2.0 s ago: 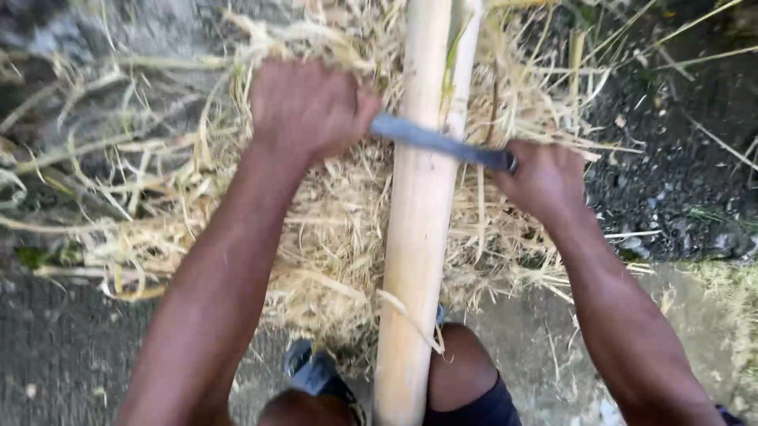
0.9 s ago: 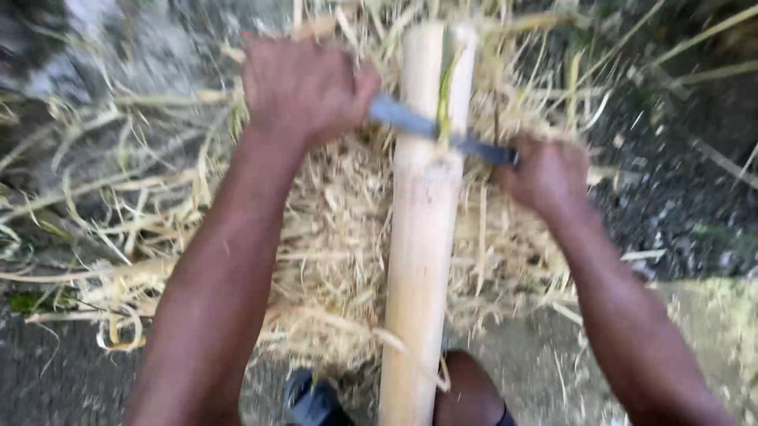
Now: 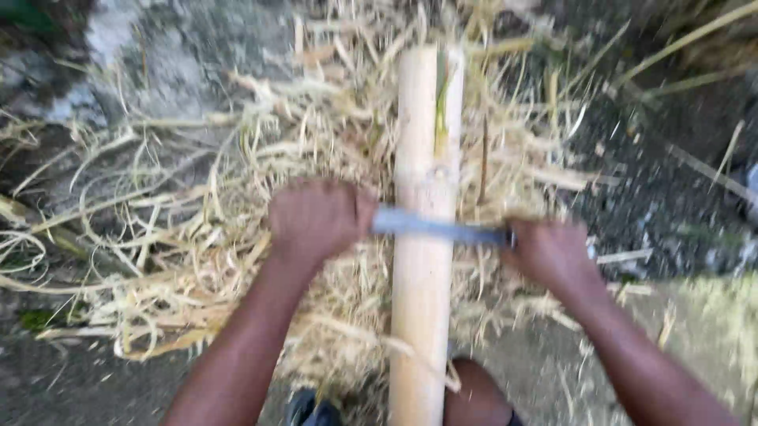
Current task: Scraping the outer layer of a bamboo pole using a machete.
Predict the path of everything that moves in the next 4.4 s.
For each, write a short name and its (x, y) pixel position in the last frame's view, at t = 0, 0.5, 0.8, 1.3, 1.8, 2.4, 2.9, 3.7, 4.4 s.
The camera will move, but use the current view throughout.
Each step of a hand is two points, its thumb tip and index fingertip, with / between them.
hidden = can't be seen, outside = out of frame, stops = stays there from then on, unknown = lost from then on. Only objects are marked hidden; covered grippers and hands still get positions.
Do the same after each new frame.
machete with curved steel blade: (441, 230) (449, 258) (443, 172) (460, 233) (479, 164) (456, 121) (458, 134) (478, 65) (481, 6)
left hand: (372, 153)/(340, 179) (371, 213)/(341, 237) (364, 103)/(338, 133) (377, 181)/(350, 208) (385, 118)/(349, 151) (368, 79)/(339, 110) (370, 93)/(340, 118) (376, 15)/(346, 49) outside
right hand: (506, 209)/(520, 209) (512, 256)/(521, 249) (518, 182)/(531, 188) (527, 222)/(536, 225) (538, 208)/(546, 207) (536, 127)/(544, 132) (532, 150)/(546, 153) (548, 81)/(564, 81) (588, 31)/(583, 17)

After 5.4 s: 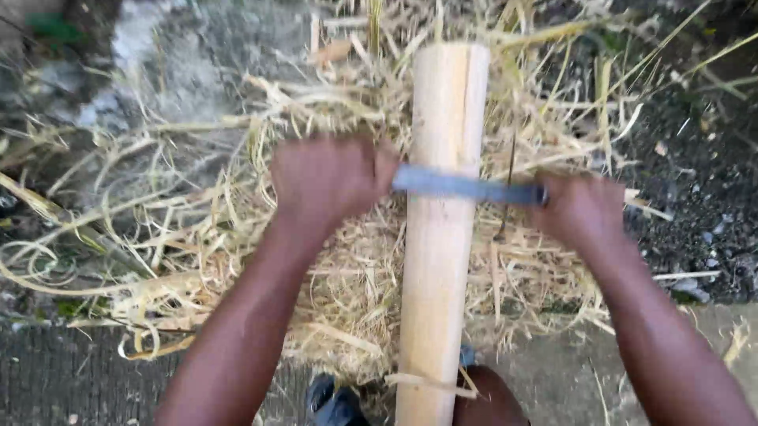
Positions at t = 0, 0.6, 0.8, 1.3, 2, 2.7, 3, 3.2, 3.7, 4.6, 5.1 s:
machete with curved steel blade: (467, 188) (464, 219) (472, 259) (454, 275) (454, 208) (450, 194) (468, 65) (464, 105) (453, 166) (456, 252) (468, 144)
left hand: (382, 153)/(351, 184) (378, 174)/(353, 209) (387, 220)/(354, 250) (378, 222)/(347, 252) (372, 149)/(338, 179) (362, 178)/(342, 188) (360, 25)/(333, 69) (360, 79)/(343, 116) (369, 157)/(348, 194) (364, 247)/(347, 284) (376, 129)/(357, 172)
right hand: (521, 203)/(527, 204) (540, 217)/(545, 225) (535, 248)/(536, 246) (517, 276)/(517, 277) (514, 209)/(519, 206) (516, 192)/(520, 192) (545, 77)/(557, 76) (539, 92)/(559, 102) (503, 139)/(519, 143) (509, 210)/(517, 216) (524, 140)/(526, 137)

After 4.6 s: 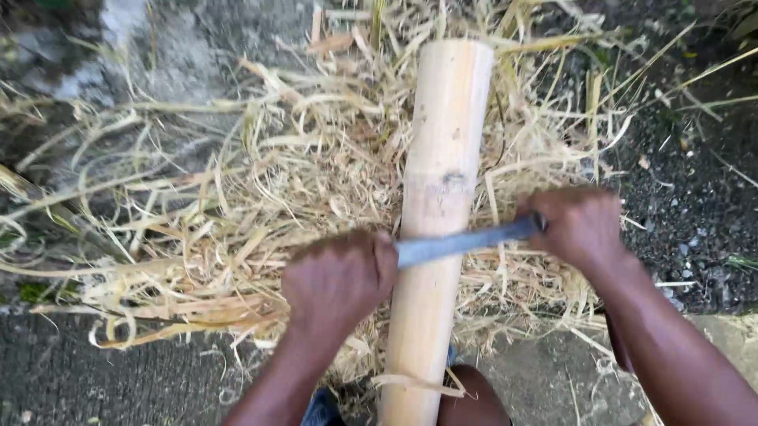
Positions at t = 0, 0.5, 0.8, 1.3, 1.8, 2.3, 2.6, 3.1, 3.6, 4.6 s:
machete with curved steel blade: (467, 241) (486, 131) (479, 175) (489, 107) (484, 120) (453, 239) (477, 89) (449, 222) (461, 207) (463, 124)
left hand: (377, 231)/(357, 267) (395, 110)/(372, 154) (387, 177)/(368, 216) (399, 85)/(383, 119) (370, 135)/(358, 159) (363, 238)/(350, 268) (361, 68)/(344, 109) (359, 200)/(341, 230) (372, 188)/(353, 224) (363, 100)/(348, 136)
right hand: (522, 202)/(528, 209) (542, 131)/(544, 128) (537, 149)/(534, 147) (559, 105)/(567, 103) (575, 78)/(580, 76) (530, 201)/(538, 208) (564, 79)/(567, 84) (514, 192)/(519, 201) (521, 195)/(519, 190) (540, 111)/(544, 121)

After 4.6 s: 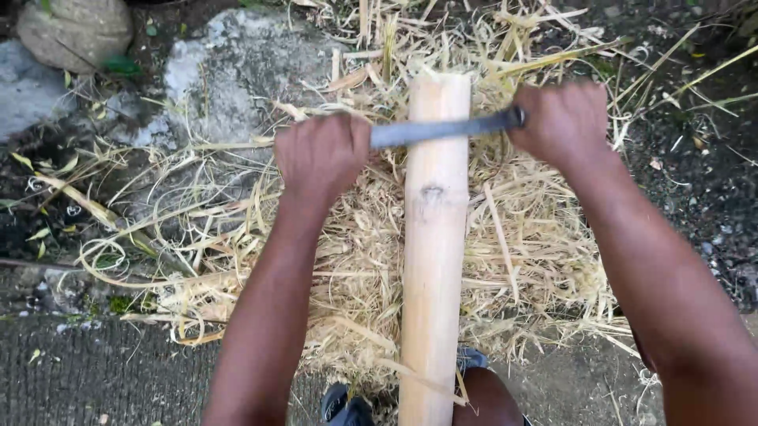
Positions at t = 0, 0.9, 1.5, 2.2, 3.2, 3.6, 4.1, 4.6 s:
machete with curved steel blade: (445, 128) (454, 207) (446, 166) (424, 190) (439, 175) (427, 134) (436, 195) (430, 116)
left hand: (354, 114)/(345, 146) (366, 208)/(351, 229) (353, 147)/(341, 175) (336, 174)/(322, 211) (350, 163)/(337, 195) (332, 106)/(323, 134) (342, 184)/(334, 209) (334, 93)/(325, 121)
right hand: (517, 111)/(522, 120) (500, 192)/(511, 194) (513, 135)/(522, 145) (479, 165)/(485, 168) (498, 144)/(507, 153) (508, 121)/(510, 134) (497, 175)/(504, 179) (508, 101)/(513, 95)

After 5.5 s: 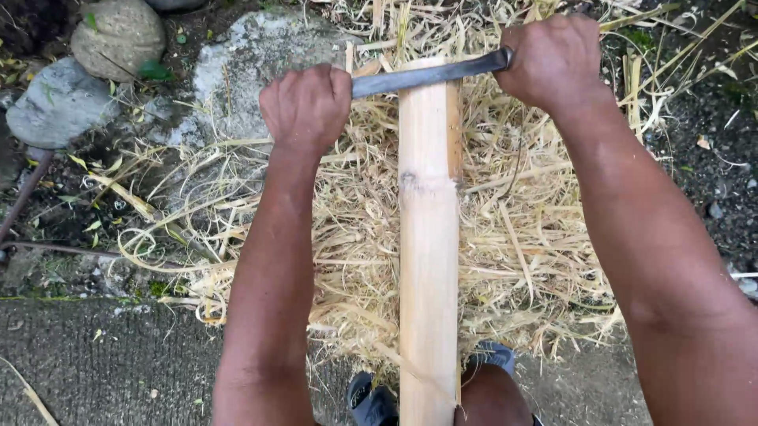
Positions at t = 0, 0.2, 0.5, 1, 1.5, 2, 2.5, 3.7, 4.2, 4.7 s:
machete with curved steel blade: (429, 76) (424, 124) (428, 224) (437, 164) (433, 122) (433, 86) (422, 252) (431, 42) (442, 67) (432, 64)
left hand: (332, 68)/(330, 94) (334, 118)/(328, 143) (350, 214)/(343, 233) (372, 158)/(348, 183) (361, 123)/(337, 153) (357, 84)/(335, 114) (353, 242)/(333, 258) (367, 28)/(354, 46) (357, 75)/(340, 107) (353, 75)/(331, 92)
right hand: (507, 64)/(516, 68) (497, 109)/(506, 122) (490, 203)/(501, 214) (501, 135)/(515, 149) (496, 96)/(508, 103) (502, 82)/(507, 85) (484, 238)/(496, 250) (516, 37)/(518, 49) (519, 59)/(526, 55) (503, 77)/(513, 63)

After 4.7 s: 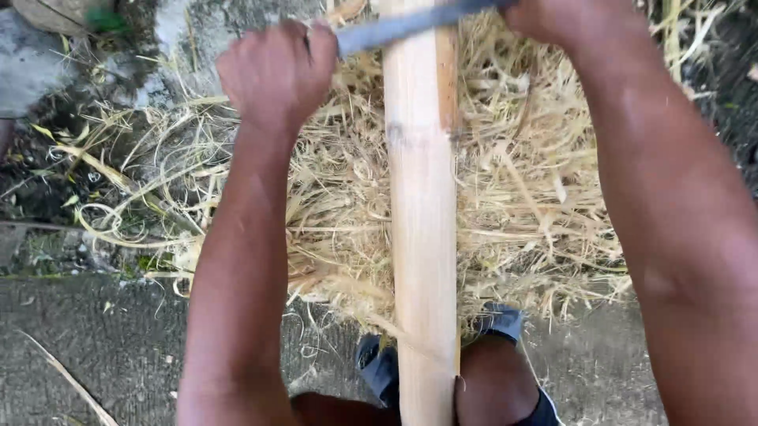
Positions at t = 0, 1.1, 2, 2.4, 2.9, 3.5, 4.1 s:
machete with curved steel blade: (419, 21) (413, 42) (415, 203) (415, 206) (415, 226) (408, 231) (407, 220)
left hand: (325, 40)/(305, 63) (317, 39)/(304, 64) (331, 203)/(319, 222) (331, 205)/(322, 225) (338, 209)/(322, 232) (332, 198)/(315, 217) (335, 186)/(312, 204)
right hand: (505, 33)/(516, 15) (492, 24)/(499, 17) (494, 189)/(498, 196) (488, 190)/(502, 196) (477, 202)/(488, 203) (477, 218)/(489, 226) (483, 221)/(491, 229)

